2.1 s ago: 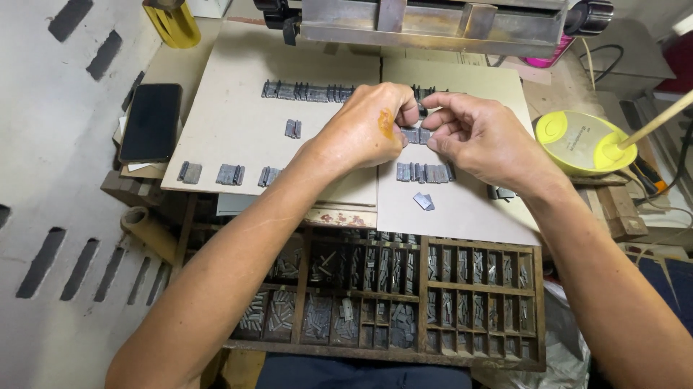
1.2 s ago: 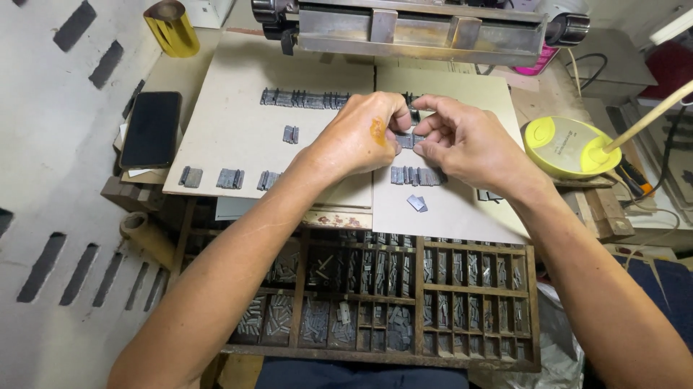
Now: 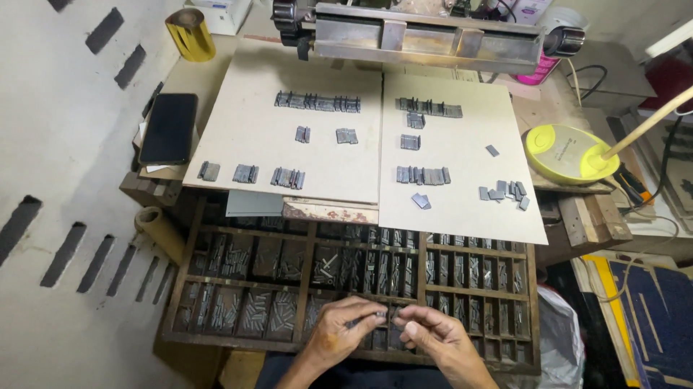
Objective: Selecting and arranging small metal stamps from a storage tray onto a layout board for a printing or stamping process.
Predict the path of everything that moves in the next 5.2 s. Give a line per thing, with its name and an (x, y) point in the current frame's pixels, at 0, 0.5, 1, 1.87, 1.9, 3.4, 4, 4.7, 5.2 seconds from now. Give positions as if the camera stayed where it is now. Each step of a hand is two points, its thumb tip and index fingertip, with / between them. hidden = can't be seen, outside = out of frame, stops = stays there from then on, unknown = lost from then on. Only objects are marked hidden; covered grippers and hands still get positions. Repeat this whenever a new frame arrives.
small bunch of metal type: (383, 314) (396, 305) (399, 306) (404, 312) (404, 313) (359, 315) (363, 317) (387, 318) (396, 323)
left hand: (383, 319)/(386, 310) (394, 304)/(400, 295) (393, 303)/(401, 293) (399, 312)/(405, 303) (399, 313)/(405, 304) (365, 322)/(367, 313) (369, 324)/(370, 315) (394, 321)/(396, 311) (400, 323)/(403, 315)
right hand: (410, 325)/(399, 312) (399, 311)/(401, 298) (401, 310)/(403, 299) (407, 312)/(408, 309) (408, 313)/(409, 309) (478, 289)/(478, 287) (495, 290)/(501, 282) (438, 306)/(440, 305) (400, 329)/(405, 316)

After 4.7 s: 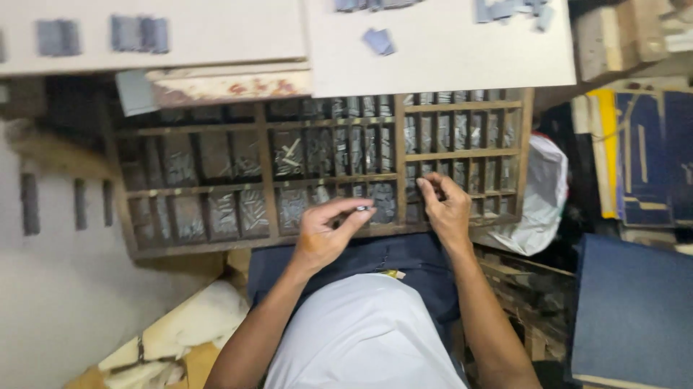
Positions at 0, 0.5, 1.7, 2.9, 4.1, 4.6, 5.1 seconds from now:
left hand: (371, 211)/(372, 200) (377, 213)/(380, 205) (375, 214)/(381, 204) (337, 235)/(338, 211) (309, 225)/(309, 210) (318, 226)/(317, 208) (306, 226)/(309, 205)
right hand: (421, 181)/(423, 179) (378, 220)/(382, 205) (390, 214)/(388, 203) (358, 209)/(355, 205) outside outside outside

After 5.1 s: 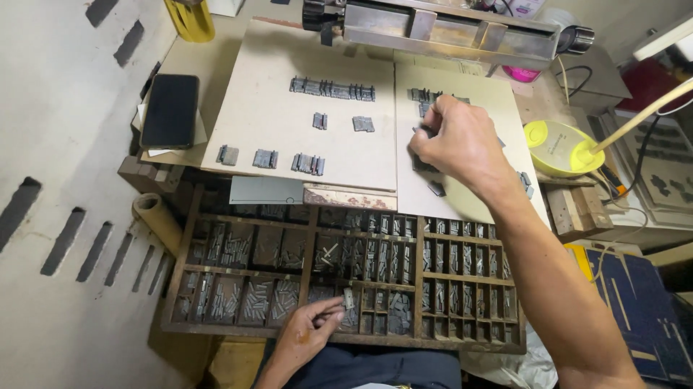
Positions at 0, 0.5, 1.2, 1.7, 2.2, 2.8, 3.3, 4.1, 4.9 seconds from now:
short row of metal type: (420, 132) (400, 251) (402, 303) (402, 303) (358, 309) (363, 309) (362, 312) (366, 312) (401, 309)
thin metal type piece: hidden hidden hidden hidden (479, 254) (488, 275) (492, 296) (486, 309) hidden
left hand: (342, 314)/(344, 297) (384, 275)/(393, 249) (403, 304)/(408, 293) (402, 305)/(408, 294) (361, 316)/(362, 308) (366, 317)/(366, 309) (368, 320)/(368, 309) (371, 319)/(371, 308) (401, 311)/(406, 304)
right hand: (422, 140)/(428, 134) (401, 262)/(405, 265) (406, 309)/(410, 298) (406, 308)/(410, 300) (479, 254)/(478, 252) (486, 279)/(503, 274) (490, 299)/(513, 302) (482, 308)/(502, 306) (408, 317)/(410, 308)

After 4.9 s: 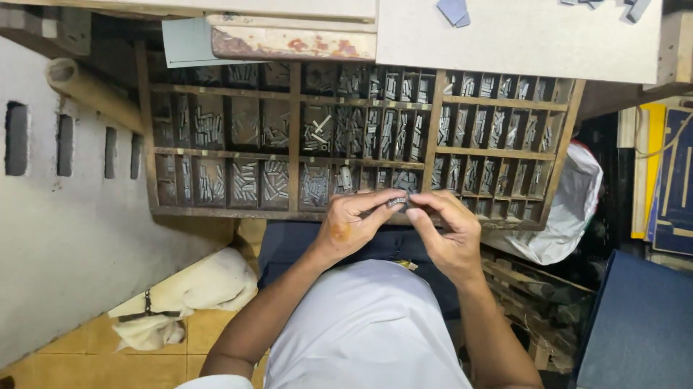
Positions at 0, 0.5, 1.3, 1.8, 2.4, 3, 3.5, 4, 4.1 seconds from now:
short row of metal type: (397, 201) (395, 206) (374, 195) (390, 188) (356, 198) (348, 203) (356, 203) stops
thin metal type piece: hidden hidden hidden hidden (482, 171) (525, 150) (489, 187) (499, 194) (505, 197)
left hand: (398, 202)/(404, 194) (395, 207)/(403, 195) (377, 202)/(379, 187) (388, 191)/(394, 178) (363, 203)/(364, 191) (356, 208)/(361, 198) (363, 209)/(369, 200) stops
right hand: (407, 208)/(410, 198) (407, 206)/(409, 200) (466, 81)/(468, 80) (399, 191)/(401, 175) (486, 170)/(485, 166) (527, 157)/(553, 138) (487, 187)/(525, 172) (502, 199)/(516, 184) (507, 203)/(517, 191)

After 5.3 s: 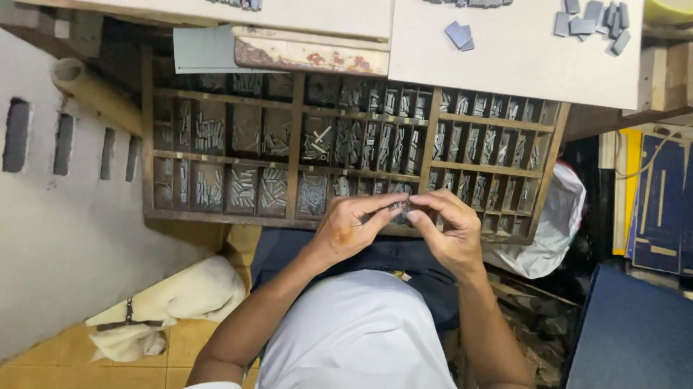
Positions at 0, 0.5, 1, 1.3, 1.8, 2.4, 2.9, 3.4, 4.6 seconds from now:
short row of metal type: (397, 205) (401, 211) (366, 214) (371, 203) (383, 210) (384, 218) (380, 220) (387, 222) (400, 207)
left hand: (396, 206)/(407, 194) (396, 213)/(405, 199) (370, 222)/(373, 209) (374, 212)/(382, 199) (382, 213)/(389, 200) (378, 221)/(390, 205) (377, 220)/(387, 205) (385, 230)/(392, 208) (398, 211)/(408, 197)
right hand: (405, 214)/(409, 198) (409, 209)/(410, 205) (520, 103)/(516, 108) (452, 164)/(453, 162) (395, 219)/(397, 207) (389, 220)/(389, 215) (379, 221)/(378, 217) (396, 221)/(391, 219) (465, 150)/(460, 143)

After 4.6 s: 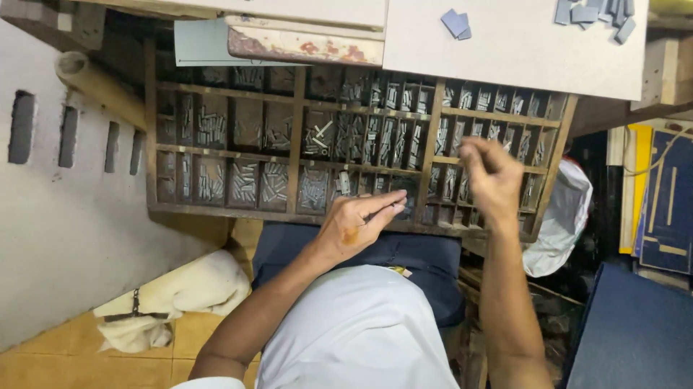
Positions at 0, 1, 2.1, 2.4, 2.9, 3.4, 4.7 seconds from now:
left hand: (395, 208)/(404, 194) (349, 209)/(350, 191) (340, 213)/(340, 192) (340, 212)/(340, 193) (340, 212)/(340, 193) (340, 213)/(341, 192) (323, 176)/(323, 145)
right hand: (464, 147)/(460, 140) (599, 130)/(602, 118) outside outside outside outside outside

